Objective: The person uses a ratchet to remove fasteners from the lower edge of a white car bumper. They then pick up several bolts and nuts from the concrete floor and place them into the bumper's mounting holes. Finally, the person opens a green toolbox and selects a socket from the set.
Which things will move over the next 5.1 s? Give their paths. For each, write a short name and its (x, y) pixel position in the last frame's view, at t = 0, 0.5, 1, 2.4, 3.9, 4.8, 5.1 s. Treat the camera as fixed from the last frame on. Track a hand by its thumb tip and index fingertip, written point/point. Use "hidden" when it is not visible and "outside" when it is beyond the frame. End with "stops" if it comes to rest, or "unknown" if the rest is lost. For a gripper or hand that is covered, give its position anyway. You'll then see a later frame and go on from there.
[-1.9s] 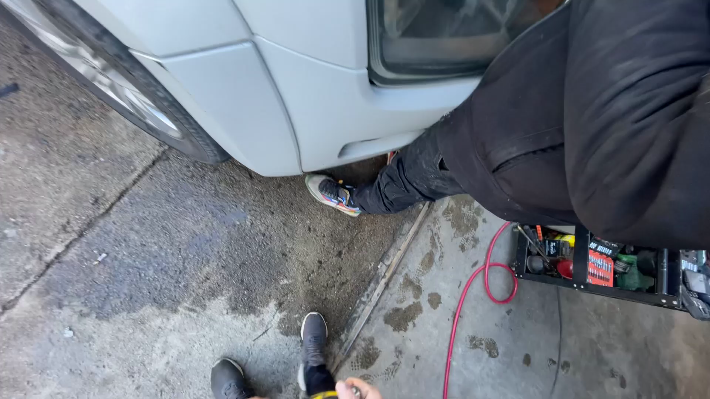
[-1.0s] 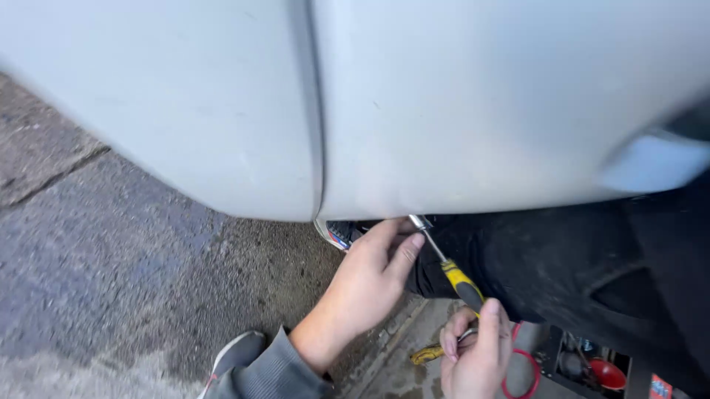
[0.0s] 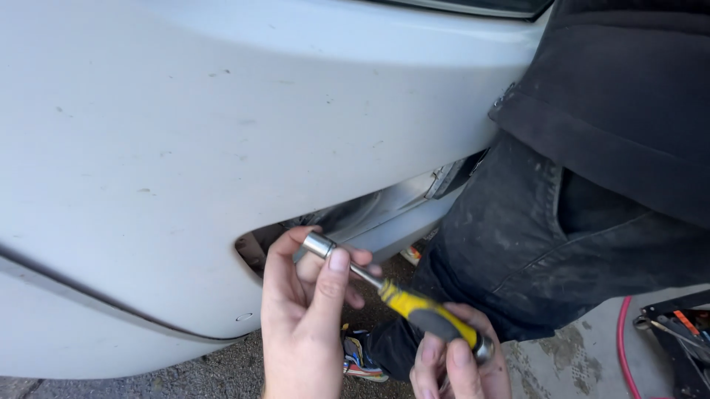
ratchet with yellow and black socket driver extension: (430, 317) (496, 239) (496, 184) (479, 189) (490, 197) stops
left hand: (339, 256)/(325, 238) (445, 202)/(450, 195) (439, 167)/(444, 168) (451, 182)/(457, 164) (449, 187)/(462, 175) (460, 193)/(471, 180) (459, 188)/(469, 173)
right hand: (458, 344)/(450, 307) (521, 251)/(501, 257) (512, 191)/(504, 181) (499, 159)/(485, 206) (527, 196)/(504, 221) (528, 202)/(506, 244) (530, 202)/(505, 231)

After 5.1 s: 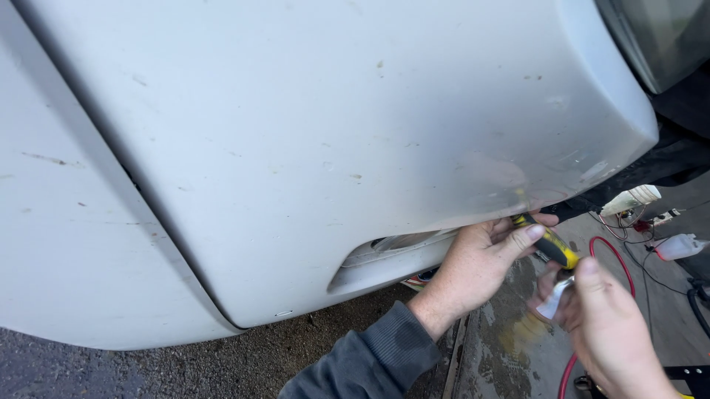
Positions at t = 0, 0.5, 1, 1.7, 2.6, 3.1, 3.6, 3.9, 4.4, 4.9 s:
left hand: (537, 228)/(548, 216) (543, 231)/(553, 213) (539, 226)/(547, 214) (552, 237)/(562, 229) (546, 234)/(551, 226) (518, 216)/(541, 210) (521, 216)/(547, 213) (529, 218)/(557, 217) (522, 215)/(550, 210) (522, 222)/(545, 212)
right hand: (587, 258)/(550, 279) (592, 252)/(549, 276) (583, 246)/(547, 276) (564, 271)/(590, 250) (559, 280)/(569, 258) (582, 239)/(558, 267) (593, 246)/(563, 275) (589, 249)/(561, 280) (603, 249)/(577, 270) (573, 263)/(591, 259)

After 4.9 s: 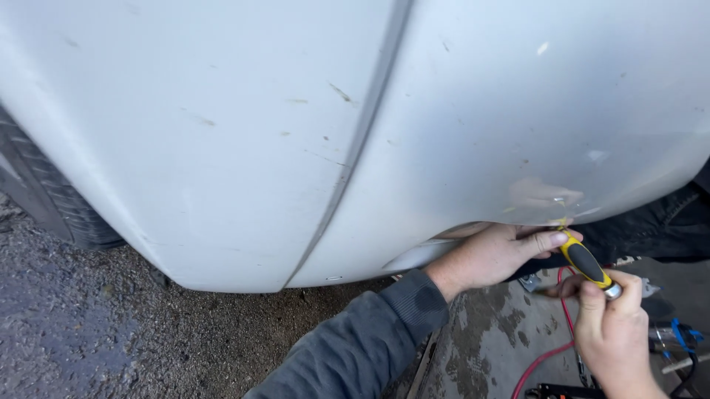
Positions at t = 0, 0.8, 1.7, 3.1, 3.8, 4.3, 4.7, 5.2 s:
left hand: (562, 236)/(579, 232) (561, 242)/(577, 240) (559, 239)/(569, 239) (546, 244)/(574, 238) (556, 244)/(583, 251) (563, 237)/(587, 249) (568, 242)/(573, 243) (573, 241)/(588, 242)
right hand: (588, 282)/(601, 282) (596, 269)/(557, 306) (569, 283)/(584, 280) (600, 263)/(578, 289) (598, 284)/(565, 295) (613, 276)/(567, 299) (616, 278)/(579, 316) (617, 296)/(605, 280)

